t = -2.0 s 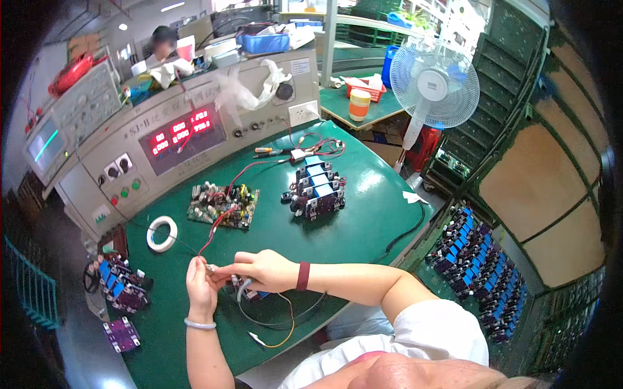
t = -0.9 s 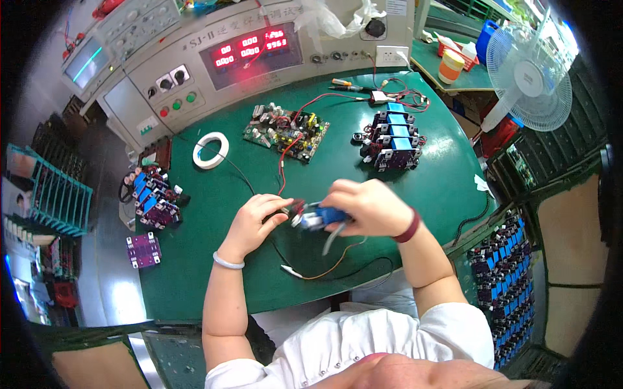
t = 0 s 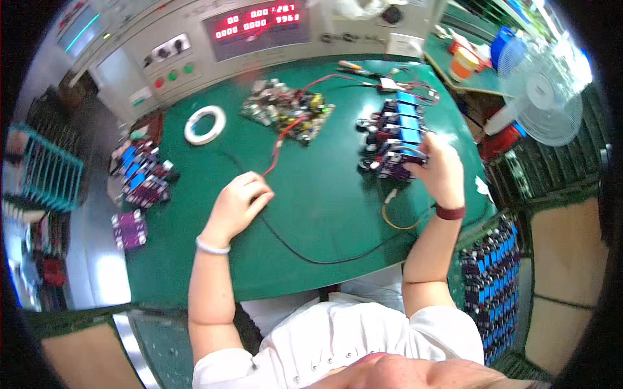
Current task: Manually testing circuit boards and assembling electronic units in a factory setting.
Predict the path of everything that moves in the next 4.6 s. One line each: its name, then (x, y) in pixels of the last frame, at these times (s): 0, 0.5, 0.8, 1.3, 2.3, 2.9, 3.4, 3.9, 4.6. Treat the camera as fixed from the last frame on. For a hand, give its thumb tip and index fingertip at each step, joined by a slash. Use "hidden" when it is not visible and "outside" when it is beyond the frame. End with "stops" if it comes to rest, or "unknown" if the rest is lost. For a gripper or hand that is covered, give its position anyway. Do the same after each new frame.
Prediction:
purple circuit board with blue capacitors: (397, 163) (409, 160) (408, 165) stops
purple circuit board with blue capacitors: (128, 230) (128, 230) (137, 212) (138, 232) (314, 231) (329, 233) (331, 219) (325, 221) (323, 211)
gray oscilloscope probe with black cable: (416, 153) (423, 146) (434, 175) (330, 294) (412, 219) (412, 219) (367, 215) (362, 218) (365, 209)
red cable with white connector: (265, 175) (304, 195) (304, 195) (304, 195) (304, 195) (304, 195) (304, 189) (308, 196) (305, 196)
yellow test lead with clip: (385, 205) (385, 205) (385, 205) (391, 225) (367, 252) stops
left hand: (271, 197)/(267, 195) (224, 160)/(221, 159) (134, 208)/(119, 207) (131, 238)/(122, 233) (324, 276)/(332, 264) (311, 235)/(324, 221) (301, 206)/(310, 194) (302, 200)/(312, 193) (313, 206)/(317, 197)
right hand: (414, 168)/(425, 149) (421, 168)/(432, 148) (396, 187)/(413, 165) (328, 300)/(310, 291) (411, 245)/(396, 246) (409, 253)/(390, 251) (354, 235)/(339, 222) (343, 232)/(336, 222) (342, 215)/(344, 210)

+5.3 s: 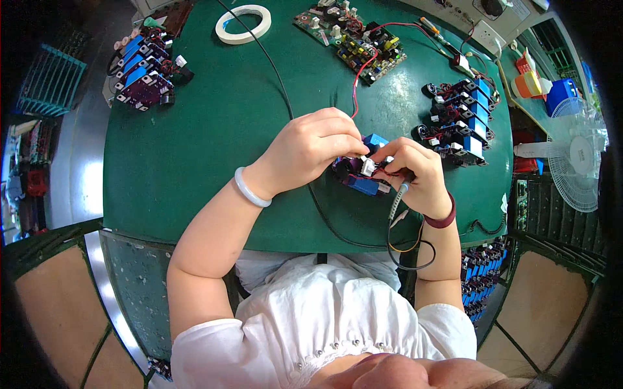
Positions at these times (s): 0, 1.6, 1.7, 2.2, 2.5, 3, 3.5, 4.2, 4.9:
purple circuit board with blue capacitors: (365, 167) (369, 166) (367, 165) (352, 170) (356, 172) (359, 160) (351, 160) stops
gray oscilloscope probe with black cable: (406, 183) (390, 173) (386, 173) (376, 178) (387, 178) (477, 177) (485, 175) (422, 166) (411, 159)
red cable with white connector: (360, 153) (371, 121) (371, 121) (333, 120) (334, 120) (318, 118) stops
yellow test lead with clip: (390, 229) (390, 229) (390, 229) (390, 229) (390, 229) (390, 229) (358, 241) (316, 172) (313, 167)
left hand: (348, 155)/(365, 148) (351, 177)/(369, 147) (354, 190)/(373, 153) (329, 130)/(329, 116) (332, 139)/(332, 119) (343, 192)/(364, 175) (335, 260)/(343, 254) (312, 169)/(322, 165) (308, 166)/(322, 163)
right hand: (387, 174)/(392, 170) (365, 190)/(384, 139) (364, 191)/(384, 138) (359, 196)/(362, 142) (366, 193)/(370, 140) (458, 150)/(433, 164) (508, 159)/(484, 164) (396, 160)/(407, 188) (418, 131)/(395, 156)

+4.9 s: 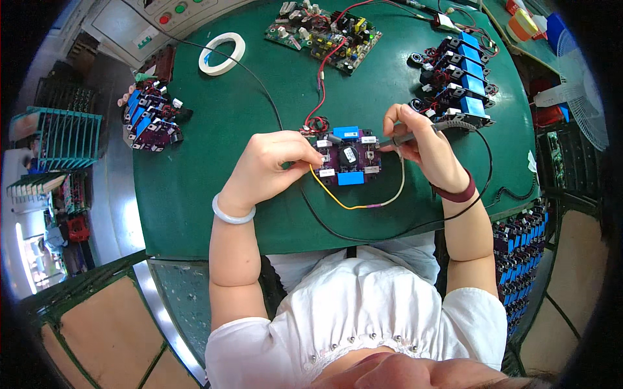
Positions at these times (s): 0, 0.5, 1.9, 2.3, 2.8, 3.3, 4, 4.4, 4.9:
gray oscilloscope probe with black cable: (406, 137) (412, 137) (411, 133) (406, 132) (410, 135) (379, 152) (363, 153) (378, 150) (368, 153)
right hand: (405, 106)/(391, 138) (381, 129)/(387, 138) (375, 125)/(386, 144) (370, 128)/(385, 143) (376, 131)/(391, 146) (360, 152)/(357, 145) (340, 154)/(352, 149) (349, 134)/(366, 150) (341, 140)/(356, 153)

